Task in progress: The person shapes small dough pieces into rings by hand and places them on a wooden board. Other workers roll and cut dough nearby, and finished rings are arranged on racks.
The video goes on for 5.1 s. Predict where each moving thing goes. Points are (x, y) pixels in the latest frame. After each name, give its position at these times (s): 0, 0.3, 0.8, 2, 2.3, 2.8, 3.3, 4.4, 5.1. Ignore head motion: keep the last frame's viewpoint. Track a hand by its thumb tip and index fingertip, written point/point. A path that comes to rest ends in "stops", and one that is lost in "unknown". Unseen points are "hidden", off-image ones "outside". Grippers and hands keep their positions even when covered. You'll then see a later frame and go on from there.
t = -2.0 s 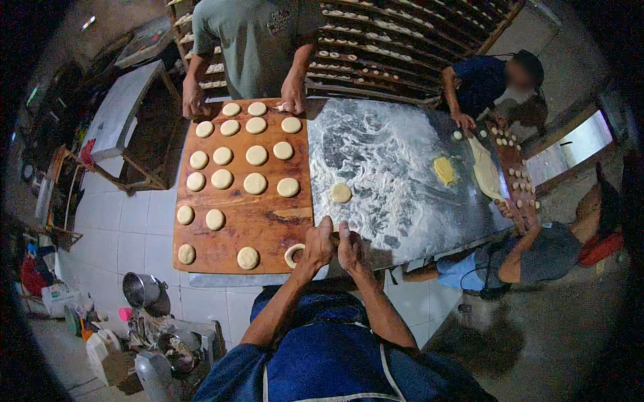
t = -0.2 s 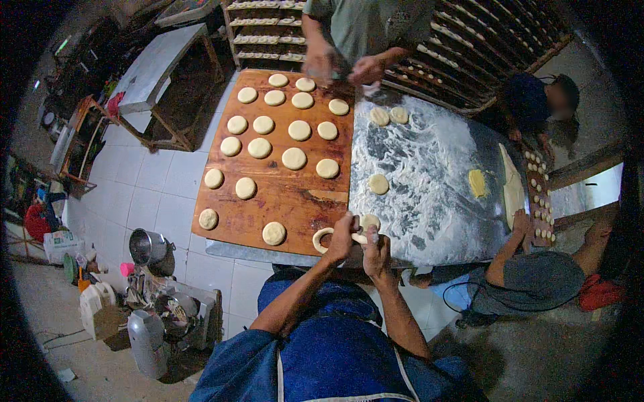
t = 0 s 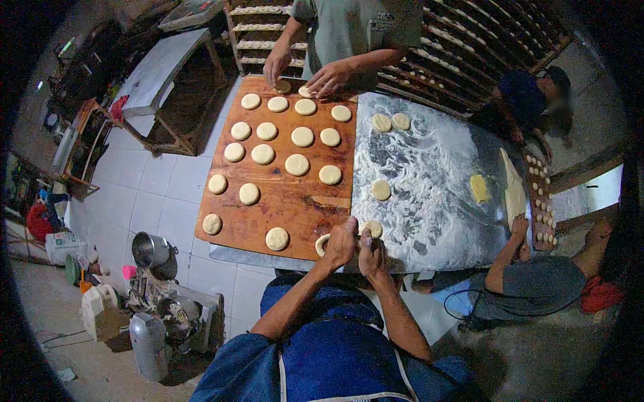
dough piece: (357, 239) (342, 232) (332, 207) stops
dough piece: (277, 238) (277, 238) (277, 238) (392, 237) (421, 230) (421, 228) (435, 229) (384, 230) (379, 237)
dough piece: (211, 224) (211, 224) (211, 224) (316, 210) (402, 215) stops
left hand: (348, 215)/(353, 230) (326, 210)/(335, 223) (318, 196)/(312, 193) (317, 220)/(314, 210) (397, 223)/(401, 210) (413, 235)/(410, 227) (398, 233)/(395, 232) (385, 233)/(384, 230) (368, 231)/(369, 220)
right hand: (366, 232)/(361, 237) (354, 222)/(345, 235) (346, 230)/(363, 206) (387, 240)/(392, 235) (424, 227)/(432, 223) (422, 233)/(428, 229) (436, 226)/(442, 222) (385, 237)/(399, 220) (397, 231)/(382, 234)

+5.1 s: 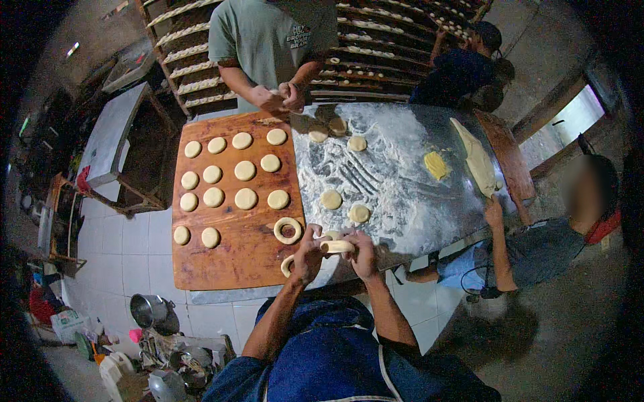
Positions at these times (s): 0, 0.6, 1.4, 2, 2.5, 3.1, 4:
dough piece: (337, 246) (335, 246) (325, 255) (307, 257) (303, 259) (270, 289) (267, 267)
left hand: (322, 244)/(321, 233) (324, 230)/(331, 239) (318, 239)/(318, 245) (294, 237)/(301, 241) (291, 239)/(297, 247) (247, 272)/(261, 279) (262, 263)/(255, 258)
right hand: (356, 234)/(343, 242) (344, 233)/(336, 243) (326, 251)/(326, 250) (315, 246)/(312, 262) (305, 260)/(309, 260) (270, 277)/(275, 288) (334, 241)/(339, 229)

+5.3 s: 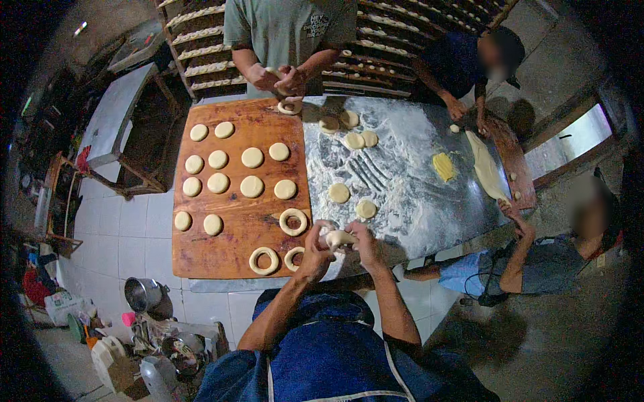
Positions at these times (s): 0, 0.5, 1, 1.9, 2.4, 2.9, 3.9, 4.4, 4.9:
dough piece: (339, 239) (333, 241) (322, 245) (312, 249) (266, 246) (257, 228) stops
dough piece: (212, 224) (212, 224) (212, 224) (212, 224) (212, 224) (212, 224) (282, 247) (373, 236) (369, 236)
dough piece: (182, 221) (182, 221) (182, 221) (182, 221) (182, 221) (182, 221) (217, 217) (331, 218) (330, 221)
left hand: (336, 246)/(333, 230) (317, 225)/(322, 236) (306, 226)/(314, 238) (288, 228)/(301, 237) (242, 228)/(253, 238) (251, 222)/(243, 221) (232, 220)/(225, 212) (335, 233)/(329, 213) (352, 246)/(352, 230)
right hand: (354, 231)/(345, 226) (343, 226)/(337, 239) (331, 232)/(325, 246) (318, 235)/(318, 252) (273, 237)/(275, 245) (271, 242)/(268, 226) (285, 254)/(282, 244) (371, 242)/(380, 223) (371, 239)/(380, 232)

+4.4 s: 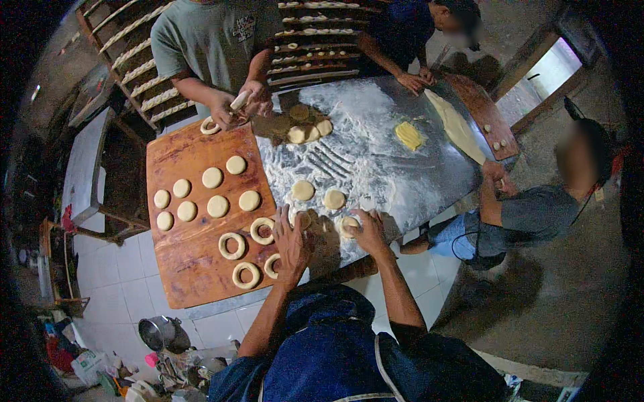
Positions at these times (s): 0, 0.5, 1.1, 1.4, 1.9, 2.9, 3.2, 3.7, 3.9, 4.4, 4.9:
dough piece: (349, 225) (345, 226) (337, 230) (336, 234) (327, 240) (310, 249) (290, 250) (239, 285) (228, 295) (216, 285) (210, 288)
left hand: (308, 231)/(297, 213) (329, 240)/(326, 225) (337, 233)/(336, 230) (328, 234)/(328, 222) (318, 229)/(314, 229) (287, 230)/(299, 239) (277, 236)/(283, 242) (223, 270)/(235, 272) (207, 285)/(220, 288) (203, 286)/(198, 283) (220, 265)/(210, 259)
right hand: (349, 231)/(353, 210) (348, 229)/(356, 219) (340, 236)/(352, 211) (339, 241)/(336, 217) (328, 225)/(325, 228) (315, 236)/(314, 250) (292, 240)/(297, 251) (232, 280)/(244, 281) (223, 298)/(229, 295) (261, 283)/(252, 258) (307, 217)/(309, 207)

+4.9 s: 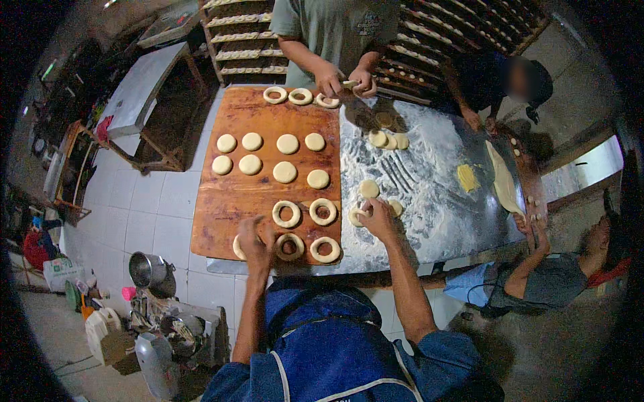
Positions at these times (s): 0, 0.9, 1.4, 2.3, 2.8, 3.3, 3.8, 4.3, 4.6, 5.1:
dough piece: (395, 208) (395, 208) (395, 208) (395, 208) (395, 208) (395, 208) (391, 205) (397, 215) (395, 213) (382, 225)
dough piece: (358, 215) (373, 238) (357, 238) (328, 238) (290, 244) (244, 208) (247, 213) stops
left hand: (269, 227)/(261, 217) (368, 239)/(365, 219) (358, 223)/(351, 225) (315, 217)/(324, 223) (274, 225)/(284, 233) (231, 197)/(235, 207) (243, 209)/(238, 204) (343, 220)/(340, 210) (384, 223)/(380, 215) (376, 227)/(374, 223)
right hand: (362, 215)/(367, 206) (380, 241)/(375, 221) (363, 222)/(361, 213) (332, 227)/(329, 236) (293, 243)/(294, 235) (254, 216)/(262, 199) (379, 217)/(381, 206) (398, 216)/(407, 209) (394, 217)/(405, 212) (380, 231)/(390, 215)

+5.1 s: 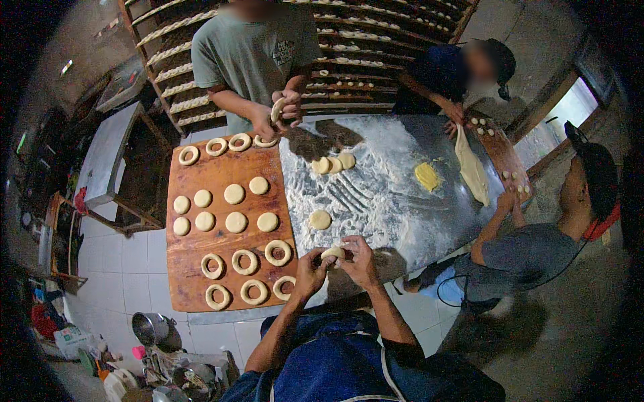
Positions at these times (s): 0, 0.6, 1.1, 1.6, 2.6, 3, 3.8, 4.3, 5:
dough piece: (334, 254) (315, 267) (307, 266) (289, 279) (216, 306) (172, 299) (178, 299) stops
dough piece: (320, 219) (320, 219) (320, 219) (320, 219) (320, 219) (320, 219) (323, 217) (313, 247) (301, 260)
left hand: (331, 257)/(330, 253) (293, 260)/(297, 252) (299, 254)/(302, 259) (276, 260)/(285, 257) (208, 290)/(220, 297) (168, 294)/(178, 299) (181, 279)/(173, 272) (309, 250)/(309, 244) (302, 268)/(289, 243)
right hand: (337, 260)/(344, 241) (330, 252)/(324, 263) (312, 251)/(310, 263) (299, 264)/(299, 276) (226, 298)/(231, 293) (181, 304)/(187, 293) (325, 216)/(333, 208) (316, 253)/(329, 234) (316, 243)/(308, 248)

